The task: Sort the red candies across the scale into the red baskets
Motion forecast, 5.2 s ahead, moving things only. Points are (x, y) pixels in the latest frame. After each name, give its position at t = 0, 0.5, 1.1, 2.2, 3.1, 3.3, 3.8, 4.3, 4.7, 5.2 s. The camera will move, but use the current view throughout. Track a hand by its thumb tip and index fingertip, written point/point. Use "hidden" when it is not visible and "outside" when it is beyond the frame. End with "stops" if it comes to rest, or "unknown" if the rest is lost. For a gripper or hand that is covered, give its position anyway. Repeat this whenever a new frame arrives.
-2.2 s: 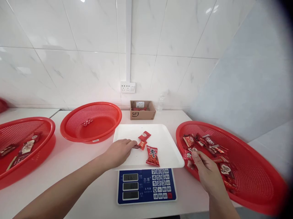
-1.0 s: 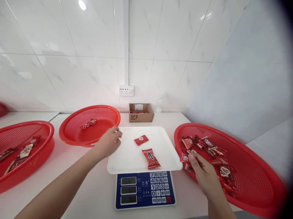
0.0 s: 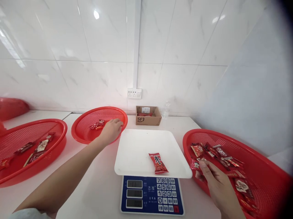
small red candy with round logo: (123, 137) (101, 132) stops
large red jujube packet: (158, 163) (160, 167) (120, 133) hidden hidden hidden hidden hidden hidden hidden
small crimson candy with white lettering: (195, 165) (197, 165) (197, 166) (133, 154) stops
left hand: (122, 127)/(126, 127) (157, 170)/(166, 168) (118, 136)/(121, 130) (108, 142)/(109, 139) (113, 150)/(114, 147) stops
right hand: (199, 161)/(197, 170) (200, 161)/(198, 170) (200, 162)/(197, 171) (162, 155)/(160, 143) (207, 158)/(207, 154) (210, 157)/(209, 149) (204, 150)/(208, 152) unknown

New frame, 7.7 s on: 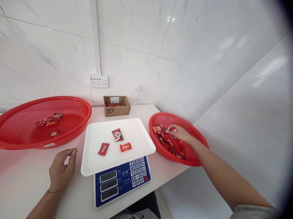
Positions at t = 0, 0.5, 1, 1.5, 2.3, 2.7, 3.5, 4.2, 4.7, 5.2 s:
red packet with gold lettering: hidden hidden hidden (133, 133) (113, 153) (113, 153) (117, 153) (116, 154) (112, 150) (108, 151)
maroon packet with checkered ends: hidden hidden hidden hidden (132, 136) (133, 145) (133, 145) (133, 145) (132, 147) (129, 147)
dark maroon packet with cream lettering: hidden hidden hidden (145, 139) (139, 149) (150, 150) (166, 168) (163, 169) hidden hidden
left hand: (75, 152)/(76, 150) (75, 152)/(76, 150) (76, 153)/(77, 150) (75, 153)/(77, 151) (75, 153)/(77, 151) (69, 152)/(71, 149) (127, 155)/(128, 133) (125, 163)/(130, 143) (116, 160)/(122, 147) (110, 154)/(113, 144)
right hand: (168, 131)/(168, 130) (161, 135)/(161, 132) unknown

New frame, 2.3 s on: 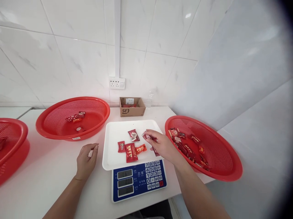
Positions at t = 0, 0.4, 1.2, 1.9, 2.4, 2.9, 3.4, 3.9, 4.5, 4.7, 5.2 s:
small crimson candy with white lettering: (121, 147) (121, 147) hidden hidden hidden hidden hidden (120, 139) (123, 138) stops
small orange candy with yellow lettering: (141, 148) (141, 148) (141, 148) (141, 148) (141, 148) (141, 148) (139, 155) (139, 157) (135, 151) stops
red packet with gold lettering: (131, 152) (131, 152) (134, 153) (133, 153) (129, 149) (125, 150) hidden hidden (127, 147) stops
maroon packet with checkered ends: (149, 137) (149, 147) (149, 147) (149, 147) (148, 148) (145, 148) (144, 147) (145, 148) (143, 147) stops
dark maroon packet with cream lettering: (156, 151) (168, 154) (187, 176) (183, 177) hidden hidden hidden hidden (195, 148) (191, 150) hidden
left hand: (96, 147)/(98, 146) (92, 146)/(93, 144) (144, 156)/(144, 134) (142, 163)/(146, 144) (133, 159)/(139, 148) (127, 153)/(130, 143) (140, 154)/(139, 138) (145, 154)/(144, 141) (116, 151)/(118, 141) (106, 154)/(106, 146) (125, 152)/(125, 140)
right hand: (147, 138)/(143, 134) (163, 138)/(160, 138) (180, 161)/(173, 159) (175, 162)/(168, 161) (153, 149)/(146, 145) (147, 149)/(143, 147) (146, 147)/(142, 143) (147, 149)/(142, 146) (187, 143)/(184, 137) (190, 149)/(182, 141) (185, 151)/(175, 144)

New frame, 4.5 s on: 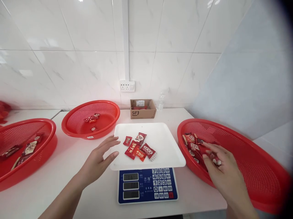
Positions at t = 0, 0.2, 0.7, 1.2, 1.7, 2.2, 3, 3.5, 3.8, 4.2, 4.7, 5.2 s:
small crimson candy with white lettering: (128, 141) (128, 141) (128, 141) (128, 142) (124, 138) (123, 140) (122, 140) (119, 142) (121, 143) stops
left hand: (120, 152)/(124, 142) (111, 154)/(113, 146) (131, 155)/(132, 142) (127, 143)/(134, 138) (127, 139)/(126, 136) (126, 143)/(122, 139) (125, 141)/(122, 140) (125, 142)/(119, 139) (126, 142)/(123, 141) (127, 143)/(124, 140) (125, 144)/(123, 138) (126, 145)/(123, 137)
right hand: (201, 152)/(198, 144) (206, 159)/(197, 148) (201, 161)/(188, 151) (198, 161)/(187, 151) stops

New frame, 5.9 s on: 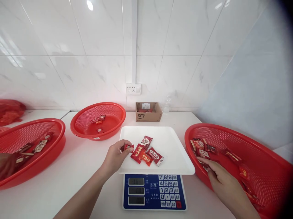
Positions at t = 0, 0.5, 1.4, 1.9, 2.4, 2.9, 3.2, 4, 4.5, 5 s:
small orange candy with yellow lettering: (147, 159) (147, 159) (147, 159) (147, 159) (147, 159) (147, 159) (147, 159) (147, 159) (145, 157) (151, 153)
red packet with gold lettering: (138, 153) (138, 153) (140, 153) (136, 148) (143, 162) (150, 196) (147, 195) (131, 164) (133, 155) (134, 156)
dark maroon packet with cream lettering: hidden hidden hidden (183, 165) (170, 163) (168, 160) stops
left hand: (133, 147)/(132, 147) (133, 149)/(135, 149) (138, 158)/(144, 150) (129, 148)/(132, 140) (135, 157)/(137, 149) (151, 197)/(149, 190) (153, 203)/(140, 206) (134, 167)/(124, 177) (134, 156)/(130, 160) (130, 152)/(127, 160)
right hand: (209, 167)/(197, 158) (209, 167)/(197, 158) (209, 168)/(198, 158) (185, 161)/(175, 154) (168, 153)/(165, 153) (149, 193)/(156, 207) (146, 192)/(156, 210) (153, 164)/(151, 167) (147, 159)/(142, 154) (155, 154)/(148, 150)

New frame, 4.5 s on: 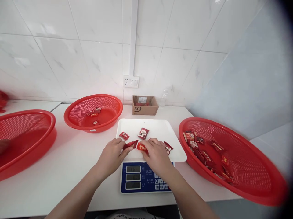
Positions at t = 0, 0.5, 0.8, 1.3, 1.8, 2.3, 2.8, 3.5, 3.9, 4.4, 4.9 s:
small orange candy with yellow lettering: (142, 147) (148, 143) (144, 150) (135, 158) (126, 156) (125, 151) (135, 175) (132, 154) (126, 153) (127, 150) (136, 161)
dark red packet with white label: (143, 133) (143, 133) (143, 133) (143, 133) (143, 134) (144, 131) (145, 170) (154, 150) (142, 145) stops
maroon packet with checkered ends: (153, 145) (153, 145) (153, 145) (153, 145) (153, 145) (153, 145) (153, 145) (153, 145) (153, 145) (152, 146) (145, 176)
left hand: (132, 146)/(127, 150) (128, 143)/(125, 150) (131, 146)/(130, 145) (139, 159)/(134, 162) (133, 157)/(130, 156) (130, 152)/(130, 146) (141, 159)/(140, 171) (133, 152)/(135, 143) (130, 152)/(132, 143) (134, 156)/(136, 153) (146, 176)/(141, 183)
right hand: (144, 149)/(139, 145) (152, 144)/(146, 141) (148, 147)/(143, 142) (138, 156)/(140, 165) (143, 140)/(141, 135) (146, 132)/(142, 131) (152, 170)/(139, 168) (153, 156)/(148, 151) (155, 149)/(151, 142) (153, 151)/(148, 144) (150, 183)/(146, 168)

